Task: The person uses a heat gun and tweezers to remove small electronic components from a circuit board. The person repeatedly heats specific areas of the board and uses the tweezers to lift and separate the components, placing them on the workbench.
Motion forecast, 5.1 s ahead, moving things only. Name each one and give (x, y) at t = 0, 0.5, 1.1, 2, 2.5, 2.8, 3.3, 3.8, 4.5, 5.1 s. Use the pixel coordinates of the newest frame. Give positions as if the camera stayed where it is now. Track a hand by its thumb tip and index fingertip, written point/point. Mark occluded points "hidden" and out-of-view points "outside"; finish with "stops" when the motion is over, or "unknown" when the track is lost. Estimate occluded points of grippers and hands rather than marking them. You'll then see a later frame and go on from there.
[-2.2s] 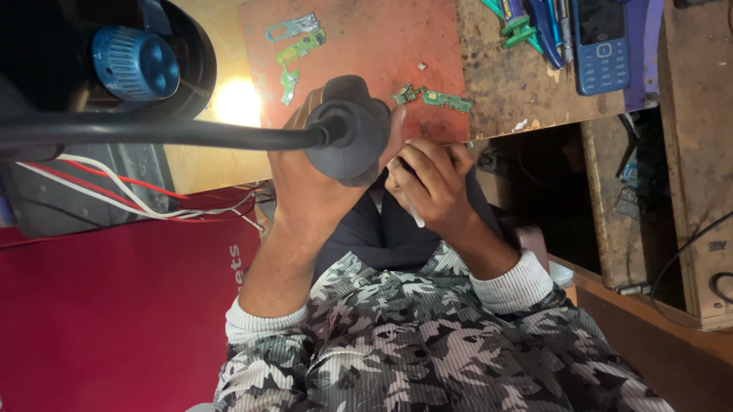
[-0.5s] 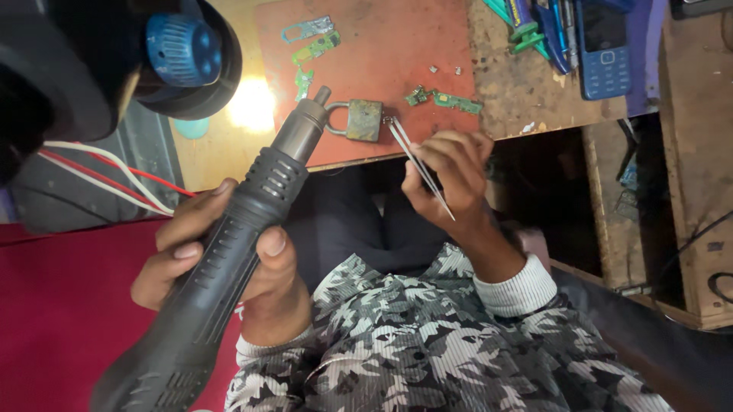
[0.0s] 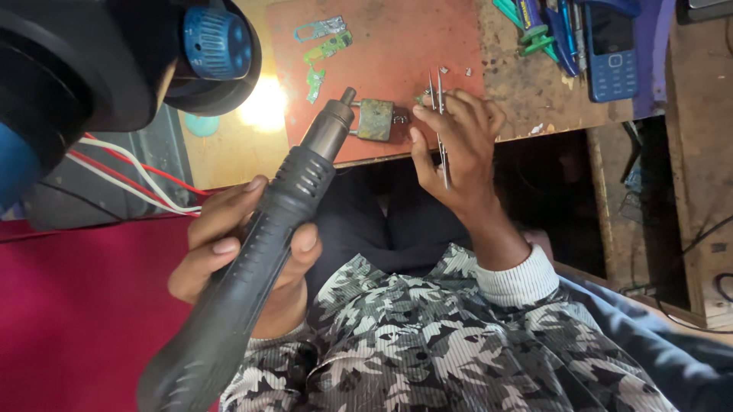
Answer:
black heat gun: (254, 257) (259, 262) (253, 263) (245, 262) (242, 264) (244, 257) stops
metal tweezers: (441, 128) (408, 123) (430, 62) (368, 76) (383, 107) (380, 98) (405, 120) (402, 108) (442, 61) (412, 105)
worn metal padlock: (372, 119) (378, 119) (401, 50) (406, 42) (406, 42) (406, 42) (406, 42) (406, 42) (403, 45) (377, 98)
small notched green circuit board: (314, 82) (314, 82) (314, 82) (314, 82) (358, 108) (355, 107) (383, 101) (378, 112) (380, 113) hidden
left hand: (313, 226)/(222, 237) (310, 221)/(226, 230) (301, 225)/(223, 232) (297, 233)/(209, 244) (296, 236)/(207, 247) (299, 229)/(208, 242) (294, 230)/(202, 240) stops
right hand: (415, 132)/(418, 108) (371, 145)/(384, 104) (401, 72)/(412, 45) (363, 109)/(347, 84) (374, 112)/(365, 99) (363, 110)/(358, 82) (373, 133)/(391, 112) (376, 123)/(382, 103) (416, 80)/(431, 34) (365, 120)/(400, 94)

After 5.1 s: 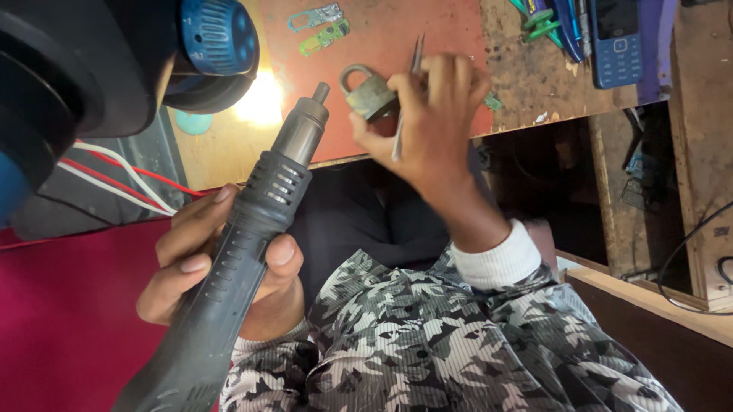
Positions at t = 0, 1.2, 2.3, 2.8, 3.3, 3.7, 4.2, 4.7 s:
black heat gun: (231, 263) (234, 267) (234, 263) (247, 267) (290, 234) (281, 213) (274, 201) (283, 196)
metal tweezers: (407, 101) (407, 116) (407, 116) (427, 132) (421, 159) (421, 159) (410, 157) (409, 163)
worn metal padlock: (370, 95) (346, 100) stops
left hand: (281, 235)/(193, 248) (280, 238)/(193, 248) (276, 236)/(189, 259) (301, 235)/(207, 254) (363, 196)/(284, 189) (358, 179)/(290, 167) (359, 170)/(276, 154) (359, 163)/(279, 147)
right hand: (359, 117)/(394, 89) (383, 128)/(388, 113) (382, 127)/(382, 108) (416, 133)/(421, 108) (412, 152)/(416, 146) (412, 156)/(414, 143) (405, 158)/(409, 146) (400, 163)/(406, 153)

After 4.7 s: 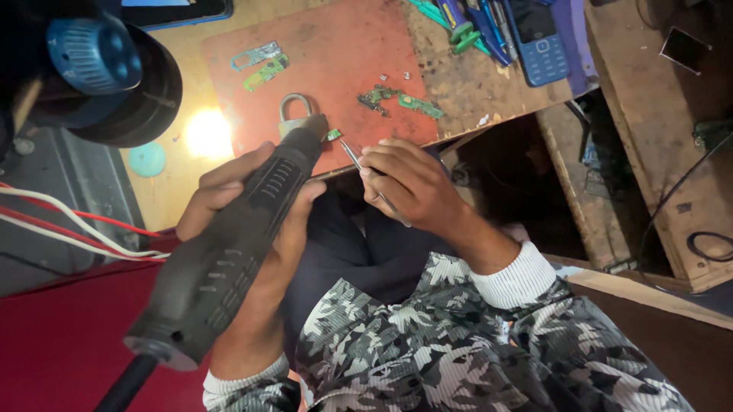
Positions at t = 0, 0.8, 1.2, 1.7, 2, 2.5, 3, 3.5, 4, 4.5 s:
black heat gun: (246, 229) (269, 214) (274, 210) (273, 210) (272, 212) (276, 204) (282, 203) (276, 207) (281, 207) (271, 213)
metal tweezers: (373, 181) (363, 176) (361, 174) (359, 174) (360, 181) stops
left hand: (320, 188)/(236, 182) (331, 178)/(266, 163) (334, 173)/(269, 159) (334, 172)/(271, 157) (334, 176)/(272, 162) (327, 175)/(285, 156) (329, 177)/(293, 157) (325, 174)/(280, 159) (332, 180)/(283, 162) (333, 169)/(277, 155)
right hand: (366, 182)/(369, 172) (359, 188)/(357, 172) (360, 183)/(359, 169) (358, 187)/(360, 173) (357, 190)/(357, 178) stops

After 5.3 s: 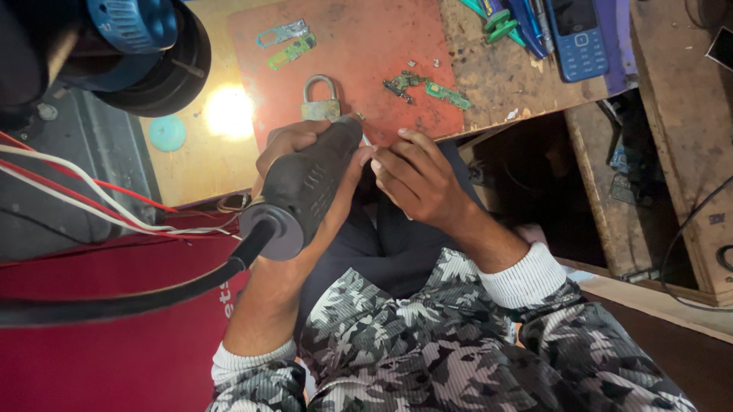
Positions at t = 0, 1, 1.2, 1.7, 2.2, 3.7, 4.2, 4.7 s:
left hand: (362, 155)/(335, 137) (360, 154)/(316, 131) (362, 153)/(317, 133) (365, 149)/(327, 128) (361, 149)/(306, 133) (363, 152)/(335, 133) stops

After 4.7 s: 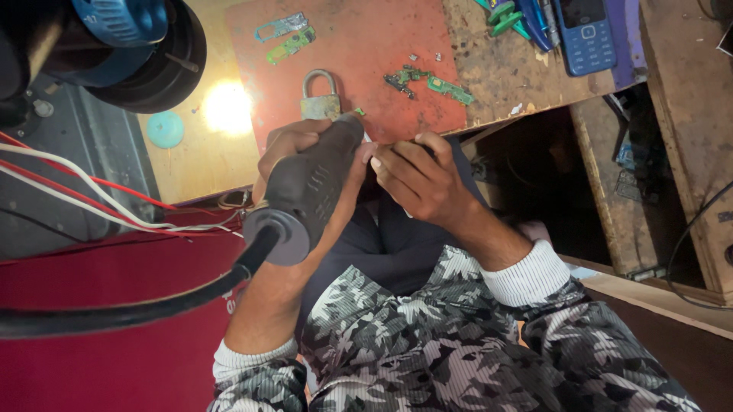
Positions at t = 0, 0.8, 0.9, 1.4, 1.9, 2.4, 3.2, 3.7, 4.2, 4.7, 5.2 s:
black heat gun: (310, 183) (307, 184) (304, 184) (300, 187) (269, 212) (223, 246) (203, 253) (200, 254) (201, 249) stops
metal tweezers: (383, 165) (382, 164) (382, 164) (383, 165) (402, 132) (429, 126) (346, 55) (353, 52) (349, 51) (374, 56) (435, 143)
yellow-green circuit board strip: (290, 46) (290, 46) (290, 46) (290, 46) (290, 46) (290, 46) (290, 46) (290, 46) (285, 49) (303, 48) (367, 124)
tiny silver component: hidden hidden hidden hidden (378, 92) (404, 71) hidden hidden hidden hidden hidden
left hand: (366, 146)/(331, 131) (362, 148)/(311, 131) (359, 148)/(302, 134) (362, 149)/(300, 135) (348, 161)/(270, 152) (314, 177)/(211, 191) (285, 190)/(173, 218) (287, 191)/(168, 218) (290, 183)/(176, 211) (287, 183)/(173, 213) (291, 181)/(179, 209)
right hand: (379, 166)/(377, 160) (380, 167)/(378, 160) (381, 165)/(378, 160) (381, 167)/(378, 159) (399, 146)/(403, 139) (419, 119)/(426, 115) (342, 65)/(337, 49) (348, 60)/(348, 45) (337, 60)/(343, 43) (365, 57)/(368, 45) (420, 139)/(431, 129)

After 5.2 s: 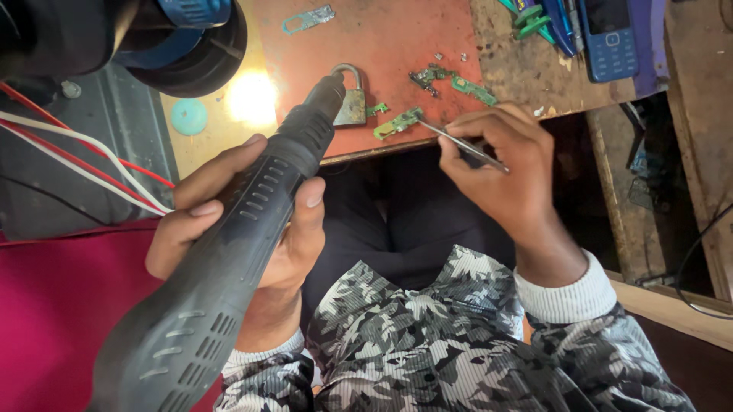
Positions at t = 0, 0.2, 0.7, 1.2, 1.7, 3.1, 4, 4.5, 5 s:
metal tweezers: (462, 145) (455, 150) (446, 176) (414, 94) (377, 77) hidden (386, 81) (375, 77) (397, 98)
worn metal padlock: (350, 102) (350, 102) (350, 102) (350, 102) (353, 104) (334, 82) (331, 80) (351, 108) (366, 125)
small notched green circuit board: (377, 109) (377, 109) (377, 109) (377, 109) hidden (381, 80) hidden hidden (409, 49)
right hand: (446, 141)/(459, 131) (438, 142)/(451, 132) (432, 171)/(439, 162) (396, 119)/(389, 96) (356, 137)/(356, 88) (408, 74)/(416, 71) (359, 118)/(359, 66) (359, 136)/(361, 94) (383, 156)/(374, 110)

